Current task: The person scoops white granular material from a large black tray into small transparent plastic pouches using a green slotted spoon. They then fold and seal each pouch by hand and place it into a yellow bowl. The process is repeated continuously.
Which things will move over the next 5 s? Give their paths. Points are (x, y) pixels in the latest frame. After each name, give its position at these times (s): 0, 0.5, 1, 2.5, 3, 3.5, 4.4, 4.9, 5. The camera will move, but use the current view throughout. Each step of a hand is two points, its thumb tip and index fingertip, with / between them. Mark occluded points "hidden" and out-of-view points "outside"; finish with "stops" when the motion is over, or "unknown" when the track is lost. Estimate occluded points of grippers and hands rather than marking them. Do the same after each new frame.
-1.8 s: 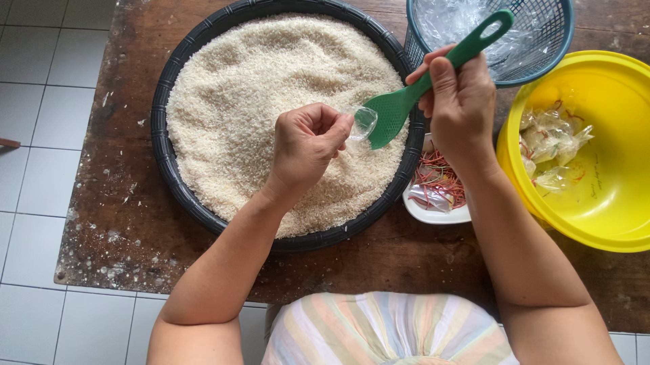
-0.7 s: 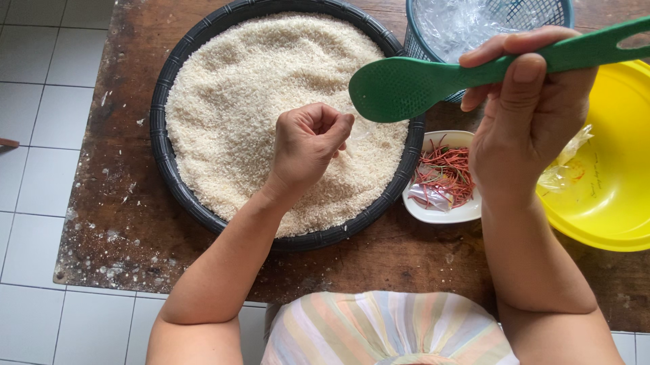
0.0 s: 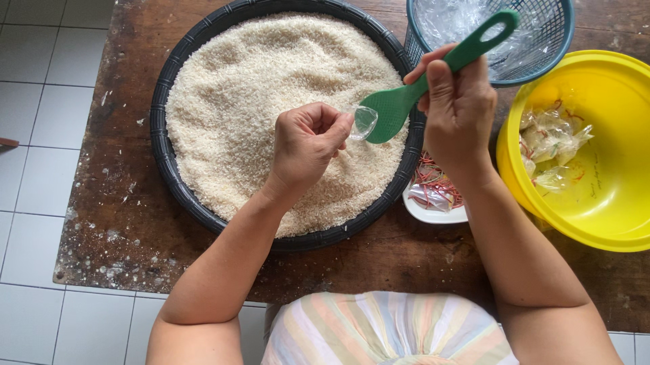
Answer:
green plastic spoon: (429, 81) (438, 77) (497, 49) (447, 72) (494, 56) (492, 57) (472, 60) (492, 62) (488, 69)
right hand: (433, 64)/(428, 62) (460, 44)/(449, 49) (551, 28)/(529, 33) (474, 38)/(464, 49) (548, 40)/(527, 40) (516, 37)/(501, 43) (512, 30)/(498, 38) (547, 50)/(526, 50) (538, 62)/(522, 60)

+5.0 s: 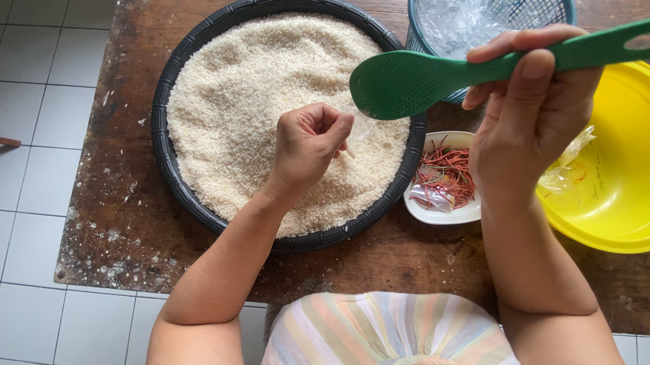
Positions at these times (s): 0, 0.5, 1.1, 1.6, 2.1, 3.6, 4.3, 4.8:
green plastic spoon: (490, 69) (482, 59) (439, 76) (497, 50) (501, 61) (488, 68) (418, 86) (465, 63)
right hand: (539, 62)/(523, 60) (509, 35)/(495, 43) (459, 49)/(449, 58) (554, 29)/(530, 34) (545, 52)/(528, 51) (536, 61)/(521, 61) (417, 71)/(412, 73) (504, 31)/(491, 38)

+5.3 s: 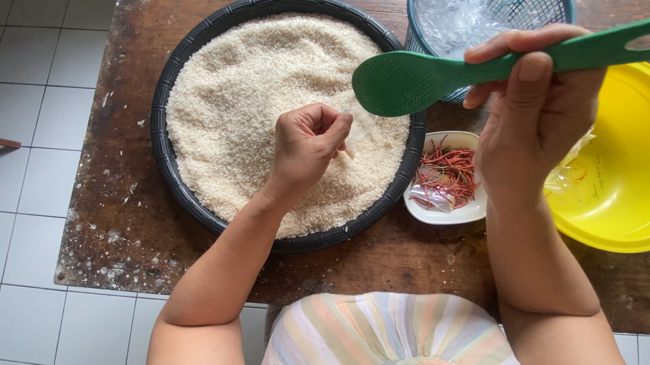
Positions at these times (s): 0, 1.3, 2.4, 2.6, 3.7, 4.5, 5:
green plastic spoon: (492, 70) (493, 52) (454, 67) (460, 64) (425, 83) (494, 52) (501, 59)
right hand: (534, 65)/(520, 62) (542, 28)/(524, 34) (471, 47)/(463, 51) (489, 35)/(480, 42) (438, 58)/(431, 65) (545, 31)/(525, 38) (546, 43)/(527, 45)

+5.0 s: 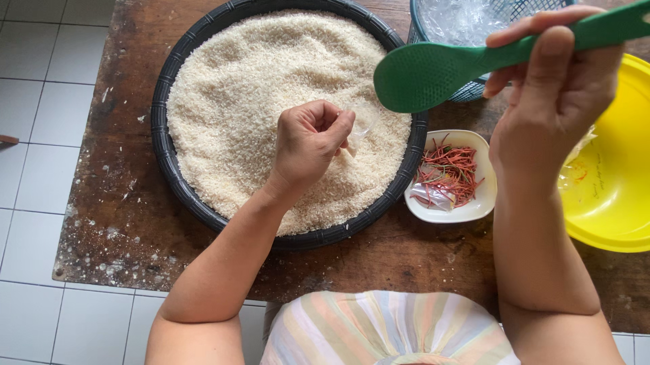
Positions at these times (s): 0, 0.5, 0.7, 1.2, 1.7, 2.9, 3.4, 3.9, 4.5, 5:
green plastic spoon: (504, 56) (425, 83) (448, 71) (501, 48) (500, 55) (501, 49) (499, 61) (412, 89) (474, 61) (490, 73)
right hand: (550, 40)/(531, 42) (430, 66)/(422, 68) (472, 39)/(463, 47) (562, 32)/(539, 31) (537, 30)/(517, 37) (561, 22)/(540, 33) (550, 54)/(532, 50) (410, 78)/(405, 82) (516, 24)/(503, 35) (525, 75)/(515, 70)

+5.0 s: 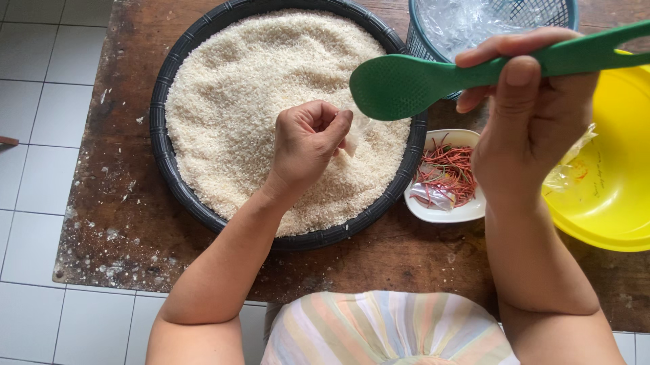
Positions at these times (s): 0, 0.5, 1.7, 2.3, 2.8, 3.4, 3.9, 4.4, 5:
green plastic spoon: (487, 73) (448, 69) (490, 69) (418, 84) (471, 61) (489, 56) (429, 68) stops
left hand: (348, 113)/(348, 131) (349, 112)/(349, 129) (349, 112)/(347, 131) (349, 113)/(349, 129) (347, 112)/(345, 131) (345, 112)/(347, 129) (343, 111)/(347, 129) (350, 116)/(353, 124) (377, 150)/(374, 142)
right hand: (523, 75)/(513, 70) (458, 51)/(450, 56) (534, 65)/(518, 65) (417, 66)/(414, 68) (507, 23)/(495, 35) (512, 39)/(500, 45) (446, 58)/(499, 15) (375, 120)/(380, 118) (373, 138)/(396, 82)

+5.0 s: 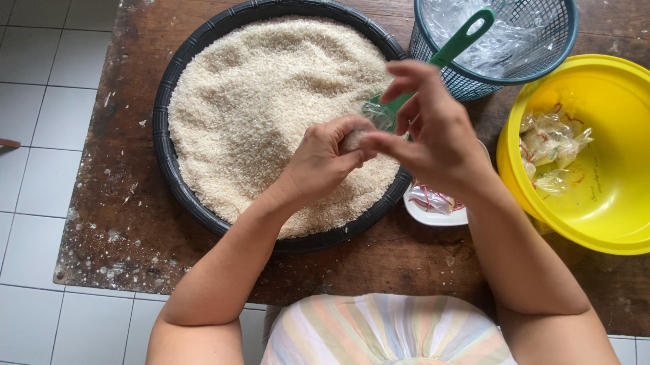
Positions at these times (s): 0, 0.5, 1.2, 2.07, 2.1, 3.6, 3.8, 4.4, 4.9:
small transparent plastic pouch: (362, 134) (361, 145) (370, 170) (372, 137) (374, 136) (383, 129) (365, 121) (383, 134) (381, 129)
left hand: (376, 152)/(373, 144) (376, 160)/(376, 138) (378, 158)/(380, 161) (356, 127)/(360, 127) (358, 128)/(362, 128) (364, 128)/(366, 133) (350, 116)/(352, 120) (371, 132)/(374, 127) (369, 131)/(372, 124)
right hand: (372, 140)/(395, 85) (375, 127)/(377, 123) (372, 149)/(365, 150) (384, 115)/(367, 114) (387, 112)/(368, 114) (386, 99)/(380, 84) (356, 160)/(375, 83) (399, 108)/(397, 100) (458, 166)/(459, 165)

